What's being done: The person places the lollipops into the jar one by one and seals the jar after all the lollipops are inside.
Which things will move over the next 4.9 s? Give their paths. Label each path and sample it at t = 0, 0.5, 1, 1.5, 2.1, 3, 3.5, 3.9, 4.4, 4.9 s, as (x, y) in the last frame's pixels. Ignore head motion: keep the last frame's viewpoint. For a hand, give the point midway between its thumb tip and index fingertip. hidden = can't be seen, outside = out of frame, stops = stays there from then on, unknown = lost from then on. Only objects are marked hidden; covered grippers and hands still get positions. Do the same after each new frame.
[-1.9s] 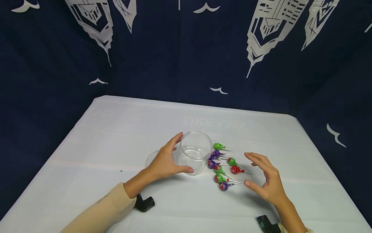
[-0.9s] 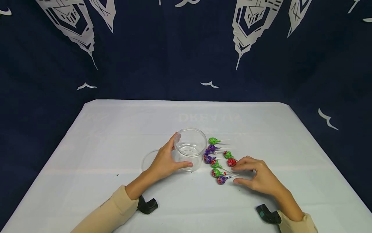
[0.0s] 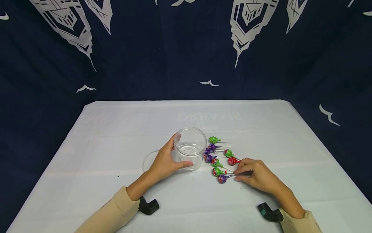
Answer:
purple lollipop: (223, 179) (223, 179) (223, 179) (223, 179) (222, 178) (223, 172) (223, 167) (224, 161) (224, 154) (220, 146)
right hand: (237, 178) (238, 178) (238, 178) (239, 178) (238, 178) (239, 173) (240, 168) (243, 164) (243, 158) (238, 149)

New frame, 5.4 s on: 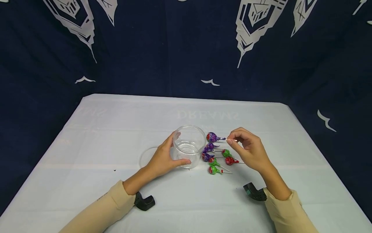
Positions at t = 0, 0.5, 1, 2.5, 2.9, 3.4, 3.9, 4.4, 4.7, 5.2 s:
purple lollipop: (212, 137) (203, 135) (196, 137) (189, 151) stops
right hand: (232, 140) (223, 136) (216, 136) (222, 139) (227, 146) (234, 154) (232, 161) (230, 169) (230, 172) (229, 175)

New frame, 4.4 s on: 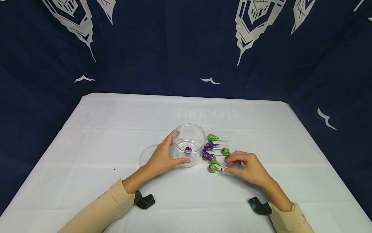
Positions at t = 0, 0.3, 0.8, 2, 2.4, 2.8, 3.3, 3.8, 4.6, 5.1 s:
green lollipop: (213, 168) (213, 168) (213, 168) (213, 169) (213, 169) (213, 169) (213, 169) (213, 168) (215, 162) (218, 153)
right hand: (229, 168) (230, 170) (228, 173) (228, 173) (228, 174) (228, 173) (228, 173) (228, 173) (231, 167) (236, 160)

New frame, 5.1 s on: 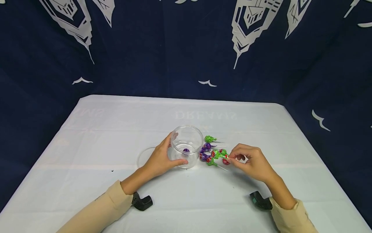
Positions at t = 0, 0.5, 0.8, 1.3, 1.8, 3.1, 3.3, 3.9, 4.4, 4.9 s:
green lollipop: (216, 154) (214, 147) (211, 141) (205, 138) (195, 137) (194, 153) stops
right hand: (233, 161) (231, 153) (228, 149) (222, 144) (213, 141) (211, 141) (213, 142) (219, 147) (227, 150) (230, 153)

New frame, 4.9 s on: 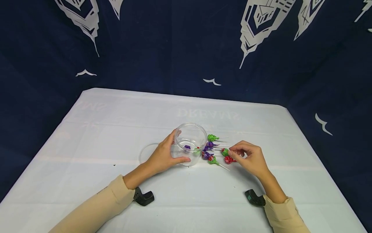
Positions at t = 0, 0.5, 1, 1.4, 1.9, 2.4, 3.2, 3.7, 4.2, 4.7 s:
right hand: (234, 153) (237, 155) (238, 159) (240, 161) (241, 162) (242, 163) (241, 161) (241, 160) stops

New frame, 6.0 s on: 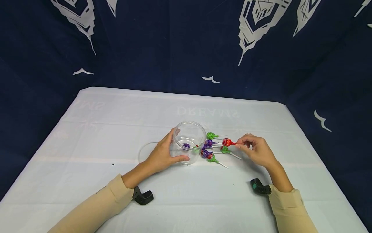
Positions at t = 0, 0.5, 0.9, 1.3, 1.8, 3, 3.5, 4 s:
red lollipop: (227, 142) (225, 139) (223, 136) (220, 133) (217, 130) (209, 126) (202, 128) (197, 131)
right hand: (241, 146) (239, 143) (237, 140) (234, 137) (231, 135) (223, 130) (218, 132) (212, 133)

